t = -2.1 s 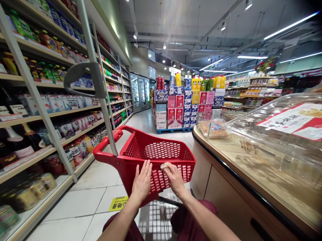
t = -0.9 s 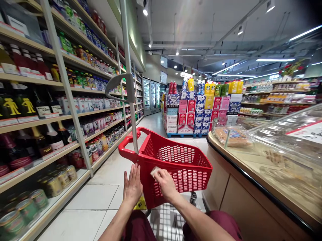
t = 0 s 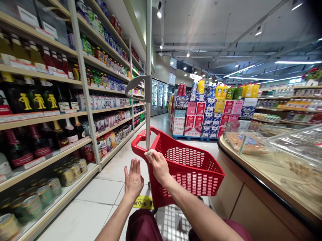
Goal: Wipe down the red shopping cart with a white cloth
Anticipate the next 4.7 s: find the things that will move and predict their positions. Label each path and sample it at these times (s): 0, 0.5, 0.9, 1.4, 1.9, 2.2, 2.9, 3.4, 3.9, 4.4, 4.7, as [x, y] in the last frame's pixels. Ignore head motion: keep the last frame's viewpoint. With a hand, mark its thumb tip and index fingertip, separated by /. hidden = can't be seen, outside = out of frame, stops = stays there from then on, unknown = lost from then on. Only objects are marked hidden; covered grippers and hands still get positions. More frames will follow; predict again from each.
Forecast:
white cloth: [149, 154] [165, 155] [178, 158] [219, 166] [192, 160] [173, 157] [146, 120] [170, 158] [180, 161] [198, 153] [196, 153]
left hand: [139, 176]/[139, 161] [152, 165]/[157, 151] [165, 170]/[169, 158] [175, 171]/[177, 159] [178, 174]/[178, 161] [146, 160]/[146, 148] [140, 165]/[144, 151] [145, 156]/[144, 149] [171, 165]/[168, 159] [176, 154]/[173, 146] [172, 161]/[172, 148]
right hand: [153, 166]/[147, 160] [170, 159]/[166, 154] [185, 164]/[181, 159] [220, 171]/[212, 164] unknown

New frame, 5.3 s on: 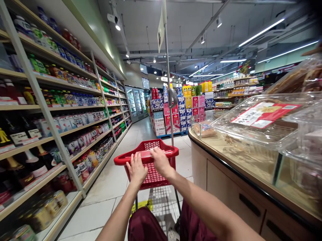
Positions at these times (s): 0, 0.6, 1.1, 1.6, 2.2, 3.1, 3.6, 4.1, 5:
red shopping cart: [149, 167] [158, 167] [157, 167] [156, 166] [156, 167] [156, 170] stops
white cloth: [151, 151] [170, 147] [160, 148] [154, 150] [158, 153] [142, 160] [156, 158] [158, 160] [135, 163]
left hand: [143, 168]/[140, 154] [148, 170]/[148, 154] [150, 169]/[149, 154] [146, 170]/[146, 155] [151, 156]/[154, 149] [144, 162]/[149, 153] [151, 159]/[156, 153] [151, 164]/[156, 157] [137, 166]/[140, 157]
right hand: [158, 153]/[152, 151] [167, 151]/[162, 148] [167, 152]/[160, 148] [161, 154]/[153, 150] [164, 147]/[163, 142] [168, 154]/[165, 148] [170, 153]/[167, 148] [165, 156]/[163, 151] [166, 156]/[165, 152]

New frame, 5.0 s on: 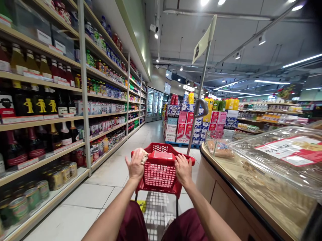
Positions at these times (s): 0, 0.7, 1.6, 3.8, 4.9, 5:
red shopping cart: [161, 171] [162, 170] [174, 164] [148, 169] stops
white cloth: [144, 157] [152, 155] [193, 158] [153, 158] [144, 154] [143, 154]
left hand: [146, 160]/[149, 153] [152, 158]/[157, 151] [188, 157]/[192, 156] [149, 155]/[153, 152] unknown
right hand: [174, 160]/[174, 156] [179, 159]/[176, 156] [208, 157]/[202, 160] [159, 160]/[159, 154] unknown

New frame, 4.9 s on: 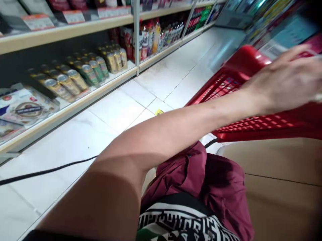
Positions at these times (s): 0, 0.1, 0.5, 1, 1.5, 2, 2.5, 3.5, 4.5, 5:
red shopping cart: [282, 110] [282, 109] [287, 110] [310, 116] [315, 121] outside outside outside outside outside
white cloth: [308, 68] [303, 66] outside outside outside outside outside outside outside outside

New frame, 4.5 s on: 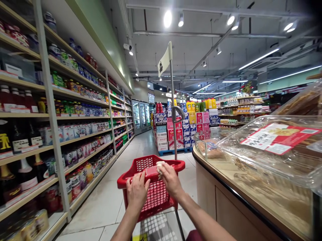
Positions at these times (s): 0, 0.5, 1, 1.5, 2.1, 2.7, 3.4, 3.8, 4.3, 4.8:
red shopping cart: [151, 187] [151, 188] [146, 187] [147, 192] [147, 195] [148, 197] [146, 196] [148, 196] [150, 196] [150, 195]
white cloth: [159, 166] [164, 161] [163, 171] [178, 164] [164, 174] [184, 174] [173, 179] [158, 178] [172, 171] [166, 174]
left hand: [145, 179]/[143, 171] [145, 180]/[143, 175] [157, 193]/[153, 176] [154, 197]/[152, 179] [153, 205]/[154, 185] [153, 205]/[154, 185] [144, 207]/[142, 189] [140, 212]/[142, 191] [142, 214]/[144, 191] [144, 213]/[145, 191]
right hand: [165, 173]/[160, 165] [162, 168]/[158, 162] [169, 173]/[162, 169] [178, 172]/[172, 166] [171, 179]/[165, 176] [185, 187]/[179, 183] [177, 189]/[172, 186] [162, 183]/[158, 179] [171, 178]/[166, 173] [167, 182]/[162, 174]

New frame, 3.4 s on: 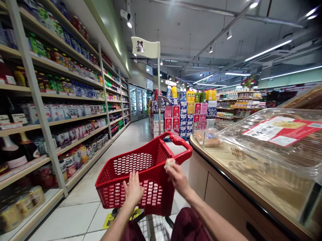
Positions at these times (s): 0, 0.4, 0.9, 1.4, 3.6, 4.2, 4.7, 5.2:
red shopping cart: [142, 178] [143, 178] [145, 178] [146, 177] [148, 180] [149, 179] [148, 179] [151, 174]
white cloth: [170, 163] [155, 161] [169, 155] [163, 158] hidden [127, 199] [146, 188] [158, 172]
right hand: [173, 172]/[168, 170] [159, 167]/[154, 163] [167, 163]/[162, 158] [164, 165]/[159, 158] [164, 171]/[162, 167] [165, 171]/[163, 166] [168, 168]/[164, 165] [174, 158]/[170, 156]

